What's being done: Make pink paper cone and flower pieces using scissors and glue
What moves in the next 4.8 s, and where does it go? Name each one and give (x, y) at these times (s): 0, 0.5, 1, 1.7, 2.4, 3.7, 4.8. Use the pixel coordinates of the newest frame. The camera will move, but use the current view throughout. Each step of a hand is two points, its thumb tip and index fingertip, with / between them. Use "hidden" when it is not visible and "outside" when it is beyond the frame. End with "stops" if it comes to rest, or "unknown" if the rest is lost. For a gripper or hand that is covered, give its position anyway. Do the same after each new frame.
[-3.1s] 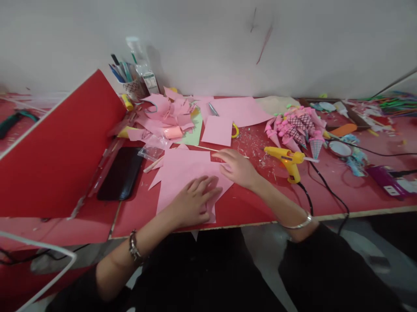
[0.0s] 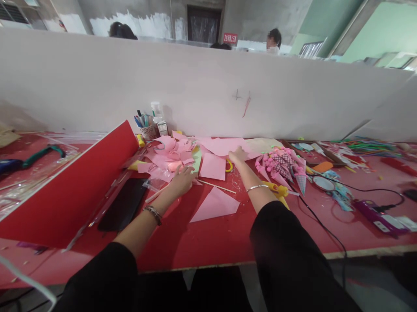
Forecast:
folded pink paper triangle: (216, 205) (215, 200) (216, 199) (220, 224) (212, 231) (207, 234) (200, 221)
left hand: (187, 180)/(198, 178) (204, 217)/(210, 208) (202, 210)/(203, 213) (176, 193)/(175, 201) (195, 216)/(189, 234) (197, 244)/(204, 241) (188, 232)/(194, 223)
right hand: (225, 145)/(227, 142) (217, 213)/(213, 206) (215, 207)/(215, 209) (217, 204)/(223, 212) (224, 206)/(225, 215) (217, 245)/(212, 243) (208, 227)/(218, 236)

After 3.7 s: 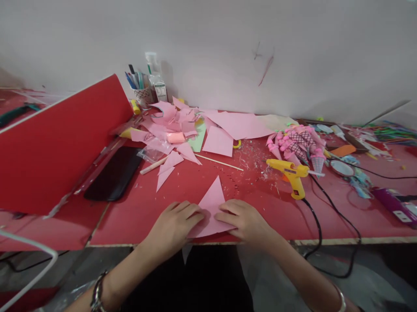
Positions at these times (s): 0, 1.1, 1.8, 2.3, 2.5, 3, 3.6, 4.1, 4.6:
folded pink paper triangle: (212, 212) (209, 204) (209, 204) (210, 203) (210, 203) (209, 204) (208, 204) (206, 206) (213, 202)
left hand: (198, 221)/(205, 218) (188, 208)/(195, 198) (172, 226)/(192, 222) (168, 225)/(191, 222) (167, 225)/(192, 222) (162, 227)/(189, 224) (185, 225)/(192, 207) (190, 212)/(191, 198) (196, 209)/(202, 193)
right hand: (220, 223)/(214, 220) (211, 204)/(221, 214) (212, 202)/(217, 204) (203, 234)/(193, 223) (208, 228)/(199, 219) (231, 219)/(224, 217) (214, 208)/(209, 206) (210, 217)/(199, 197) (213, 197)/(201, 188)

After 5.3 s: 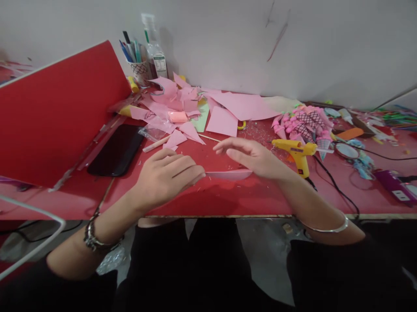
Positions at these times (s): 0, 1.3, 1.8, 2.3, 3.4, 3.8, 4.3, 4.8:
folded pink paper triangle: (225, 174) (221, 177) (241, 183) (238, 185) (252, 176) (231, 174) (243, 157) (224, 138)
left hand: (199, 171)/(198, 175) (202, 164)/(192, 173) (218, 161)/(215, 162) (210, 163)/(207, 160) (211, 143)/(204, 159) (215, 153)/(196, 168) (204, 139)/(197, 160) (208, 127)/(217, 129)
right hand: (227, 153)/(216, 153) (259, 153)/(255, 157) (232, 165)/(230, 170) (231, 170)/(232, 174) (241, 158)/(241, 162) (249, 161)/(251, 167) (241, 171)/(230, 140) (229, 131)/(230, 144)

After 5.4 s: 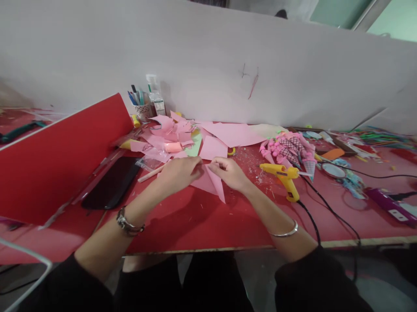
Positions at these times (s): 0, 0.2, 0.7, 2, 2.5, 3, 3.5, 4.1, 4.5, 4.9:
folded pink paper triangle: (210, 181) (207, 183) (205, 183) (196, 169) (191, 159) (177, 149) (191, 160) (197, 155) (192, 161) (200, 160)
pink paper offcut strip: hidden hidden hidden (213, 165) (213, 163) (230, 153) (208, 141) (183, 124) stops
left hand: (198, 169)/(196, 172) (203, 163)/(196, 172) (200, 161)/(191, 171) (189, 157)/(182, 166) (203, 168)/(192, 180) (188, 156)/(184, 174) (199, 168)/(193, 178) (196, 170)/(197, 167) (204, 177)/(199, 177) (208, 182)/(201, 172)
right hand: (208, 165)/(215, 172) (209, 161)/(213, 170) (207, 162)/(216, 173) (211, 165)/(218, 172) (211, 163)/(222, 175) (228, 152)/(233, 164) (207, 143)/(208, 146) (189, 125)/(186, 128) (195, 163)/(191, 148) (198, 168)/(194, 147)

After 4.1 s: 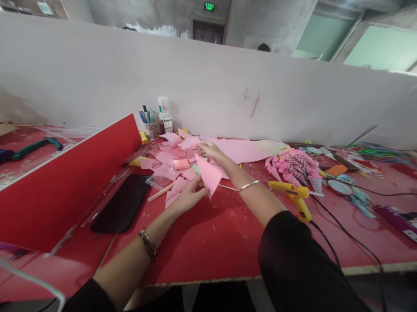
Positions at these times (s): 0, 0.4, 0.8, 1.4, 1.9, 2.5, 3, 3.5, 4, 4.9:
folded pink paper triangle: (208, 174) (204, 181) (211, 181) (214, 179) (220, 198) (224, 241) (221, 225) (221, 226) (225, 235) (219, 224)
left hand: (209, 190)/(209, 187) (217, 197)/(212, 197) (221, 203)/(212, 191) (220, 197)/(216, 188) (211, 194)/(214, 197) (213, 267)/(219, 239) (209, 228)/(204, 237) (205, 226)/(197, 239) (206, 237)/(215, 239) (202, 224)/(191, 242)
right hand: (198, 144)/(196, 147) (209, 184)/(203, 168) (212, 189)/(207, 167) (220, 185)/(215, 168) (242, 201)/(229, 199) (243, 238)/(234, 238) (239, 226)/(244, 237) (240, 225)/(245, 236) (245, 233)/(236, 236) (235, 219)/(245, 232)

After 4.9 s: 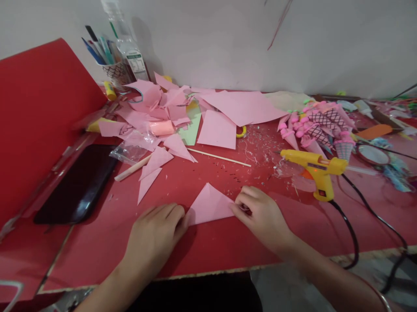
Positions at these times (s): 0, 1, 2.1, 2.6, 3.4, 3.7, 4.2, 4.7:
left hand: (186, 210)/(174, 229) (217, 271)/(229, 217) (185, 247)/(193, 219) (197, 270)/(214, 222) (174, 269)/(195, 227) (162, 269)/(185, 230) (157, 261)/(176, 234) (201, 227)/(195, 202)
right hand: (231, 201)/(243, 216) (231, 197)/(238, 211) (230, 200)/(238, 211) (231, 199)/(231, 202) (247, 226)/(231, 217) (253, 225)/(238, 217) (265, 222)/(247, 214) (236, 218)/(234, 194)

